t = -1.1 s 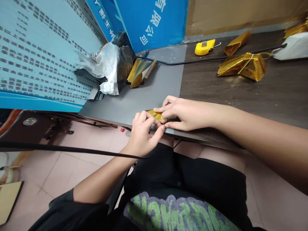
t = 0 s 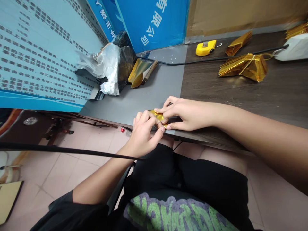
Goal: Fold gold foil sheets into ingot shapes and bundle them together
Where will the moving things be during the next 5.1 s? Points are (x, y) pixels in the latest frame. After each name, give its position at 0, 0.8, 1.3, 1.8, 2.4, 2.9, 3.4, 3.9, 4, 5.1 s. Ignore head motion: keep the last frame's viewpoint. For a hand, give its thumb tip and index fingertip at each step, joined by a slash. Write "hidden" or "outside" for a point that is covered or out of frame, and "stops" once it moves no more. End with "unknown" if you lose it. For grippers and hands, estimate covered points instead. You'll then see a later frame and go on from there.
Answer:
gold foil sheet with white backing: (158, 117) (158, 118) (158, 118) (155, 118) (154, 118) (154, 118) (157, 119) (162, 114) (161, 114) (170, 113)
left hand: (164, 127)/(161, 129) (161, 125)/(160, 128) (160, 126)/(159, 125) (157, 126)/(156, 124) (158, 133)/(163, 129) (160, 133)/(164, 130) (150, 111)/(154, 114) (159, 115)/(160, 114) (159, 115)/(161, 113) (167, 118)/(172, 110)
right hand: (167, 128)/(168, 130) (167, 127)/(166, 129) (165, 127)/(168, 129) (165, 127)/(169, 129) (165, 128)/(166, 128) (165, 126)/(166, 128) (168, 124)/(170, 125) (176, 121)/(169, 117) (175, 116)/(170, 116) (178, 100)/(185, 98)

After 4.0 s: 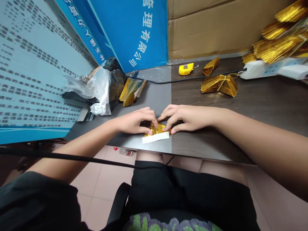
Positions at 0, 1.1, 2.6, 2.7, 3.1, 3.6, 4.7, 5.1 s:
gold foil sheet with white backing: (156, 133) (165, 130) (161, 133) (161, 133) (160, 138) (157, 130) stops
left hand: (155, 134)/(157, 131) (163, 136)/(167, 128) (161, 137)/(164, 129) (161, 138)/(165, 130) (160, 143)/(163, 134) (160, 137)/(163, 126) stops
right hand: (171, 134)/(165, 134) (171, 117)/(177, 115) (163, 148)/(174, 147) (163, 147)/(174, 151) (161, 150)/(172, 159) (161, 138)/(162, 141) stops

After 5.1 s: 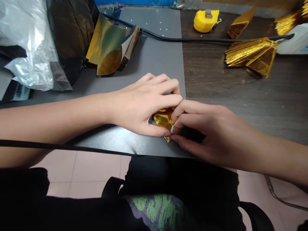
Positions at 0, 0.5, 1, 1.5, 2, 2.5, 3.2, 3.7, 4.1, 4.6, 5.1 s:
gold foil sheet with white backing: (166, 123) (166, 123) (166, 124) (166, 125) (166, 125) (167, 126) (173, 129) (176, 131) (178, 144) (178, 151) (179, 146)
left hand: (168, 134)/(173, 114) (168, 132)/(174, 114) (170, 134)/(170, 115) (171, 138)/(171, 116) (172, 139)/(171, 114) (172, 140)/(171, 115) (167, 143)/(182, 121) (162, 164)/(163, 151) (159, 163)/(162, 162) (158, 158)/(158, 160) (159, 149)/(150, 149)
right hand: (176, 134)/(175, 138) (176, 134)/(175, 138) (179, 134)/(178, 140) (180, 132)/(182, 141) (183, 133)/(181, 137) (180, 128)/(181, 135) (188, 117)/(183, 120) (205, 149)/(185, 131) (204, 169)/(193, 154) (202, 166)/(200, 164) (200, 157)/(204, 162)

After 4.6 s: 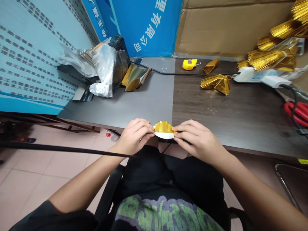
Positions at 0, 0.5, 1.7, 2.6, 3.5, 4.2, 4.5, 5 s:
gold foil sheet with white backing: (164, 130) (164, 127) (163, 126) (164, 126) (166, 126) (158, 126) stops
left hand: (152, 134)/(152, 134) (153, 128)/(149, 130) (155, 127)/(149, 131) (154, 126)/(147, 132) (154, 126)/(144, 126) (151, 126)/(146, 121) (144, 125)/(146, 118) (148, 133)/(152, 127)
right hand: (176, 138)/(175, 138) (175, 132)/(177, 135) (174, 127)/(176, 131) (176, 126)/(178, 131) (182, 124)/(184, 130) (158, 141)/(158, 124) stops

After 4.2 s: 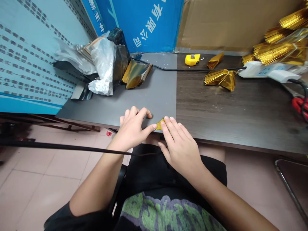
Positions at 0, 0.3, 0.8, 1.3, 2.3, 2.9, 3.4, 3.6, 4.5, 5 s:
gold foil sheet with white backing: (162, 124) (160, 125) (160, 125) (160, 126) (167, 125) (163, 127) (173, 126) (177, 126) (199, 91) (196, 84)
rubber-banded bundle of gold foil ingots: (221, 79) (221, 79) (221, 79) (221, 79) (221, 79) (221, 79) (221, 79) (221, 79) (221, 79) (215, 77)
left hand: (154, 124)/(149, 119) (147, 123)/(149, 116) (152, 132)/(155, 126) (154, 132)/(159, 126) (165, 134)/(162, 119) (164, 133)/(161, 119) (168, 128)/(164, 122) (172, 128)/(166, 122) (207, 94)/(190, 96) (192, 87)/(198, 84)
right hand: (162, 140)/(161, 122) (161, 140)/(161, 123) (161, 139)/(161, 123) (162, 139)/(161, 123) (173, 140)/(174, 124) (172, 137)/(167, 125) (177, 132)/(170, 129) (181, 132)/(173, 129) (207, 103)/(202, 91) (214, 83)/(215, 72)

